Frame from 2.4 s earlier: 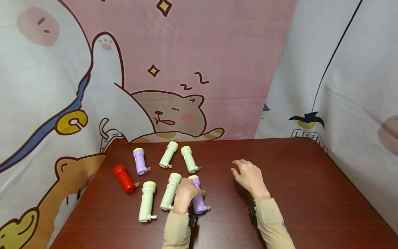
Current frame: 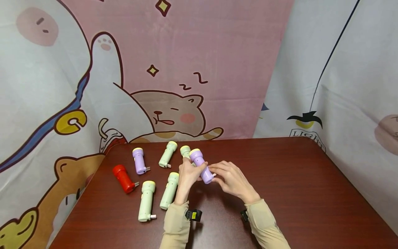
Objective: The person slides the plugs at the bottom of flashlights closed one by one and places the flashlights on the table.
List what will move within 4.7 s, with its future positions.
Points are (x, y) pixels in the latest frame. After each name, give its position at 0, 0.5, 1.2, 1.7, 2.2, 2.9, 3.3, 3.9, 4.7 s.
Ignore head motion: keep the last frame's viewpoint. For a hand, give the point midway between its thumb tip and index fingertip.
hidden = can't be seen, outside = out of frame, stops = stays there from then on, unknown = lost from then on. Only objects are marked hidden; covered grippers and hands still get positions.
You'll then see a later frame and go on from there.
purple flashlight: (201, 166) (202, 166) (203, 166) (204, 166) (206, 166) (234, 161) (248, 165) stops
left hand: (202, 163) (203, 164) (203, 163) (205, 164) (207, 163) (235, 157) (248, 160) (250, 161) (237, 157)
right hand: (212, 175) (212, 175) (212, 175) (212, 177) (214, 176) (242, 169) (261, 164) (265, 164) (261, 160)

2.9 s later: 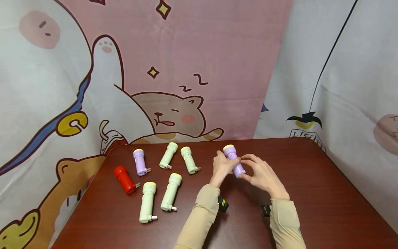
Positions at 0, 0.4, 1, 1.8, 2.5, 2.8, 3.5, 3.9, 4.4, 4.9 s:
purple flashlight: (234, 161) (248, 166) stops
pale green flashlight: (189, 160) (189, 160) (189, 160) (189, 160) (189, 160) (189, 161) (190, 161) (190, 161) (191, 155) (194, 153)
left hand: (235, 158) (249, 160) (250, 162) (237, 158) (200, 150) (192, 154) (193, 161) (193, 161) (193, 156) (197, 157)
right hand: (243, 169) (261, 164) (265, 164) (262, 160) (254, 165) stops

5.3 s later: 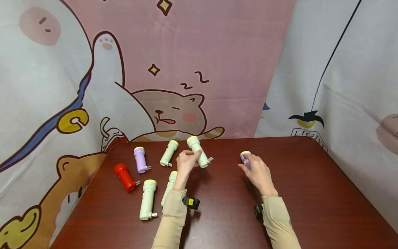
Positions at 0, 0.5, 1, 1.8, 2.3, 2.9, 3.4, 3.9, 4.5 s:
pale green flashlight: (198, 152) (205, 153) (206, 153) (208, 154) (208, 154) stops
left hand: (201, 153) (206, 153) (208, 154) (211, 155) stops
right hand: (243, 161) (223, 161) (218, 163) (218, 164) (218, 164) (218, 164) (218, 164) (219, 165) (224, 165)

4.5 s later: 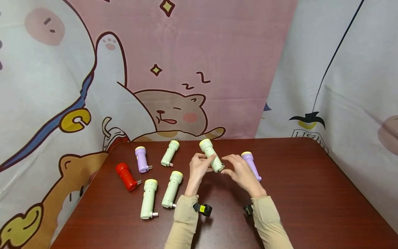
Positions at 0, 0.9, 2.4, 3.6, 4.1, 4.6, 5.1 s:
pale green flashlight: (212, 156) (229, 163) (236, 168) stops
left hand: (214, 156) (232, 163) (235, 168) (181, 175) (177, 186) (176, 185) (180, 183)
right hand: (225, 165) (254, 166) stops

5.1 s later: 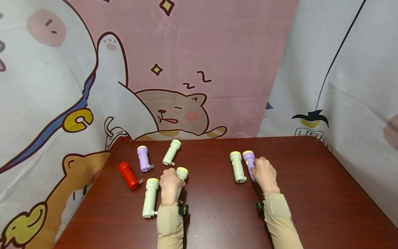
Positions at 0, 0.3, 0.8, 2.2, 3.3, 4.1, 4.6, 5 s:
pale green flashlight: (179, 183) (182, 180) (188, 173) (203, 161) (203, 158) stops
left hand: (181, 182) (185, 178) (191, 172) (204, 157) (206, 155) stops
right hand: (256, 168) (256, 166) (247, 158) (213, 173) (214, 169) stops

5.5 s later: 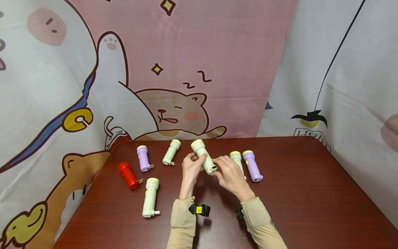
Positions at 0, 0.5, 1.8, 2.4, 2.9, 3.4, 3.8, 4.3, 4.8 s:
pale green flashlight: (204, 157) (205, 158) (220, 167) stops
left hand: (205, 153) (206, 155) (224, 167) (226, 166) (216, 158) (189, 148) (174, 150) (173, 153) (176, 154)
right hand: (214, 167) (214, 170) (240, 172) stops

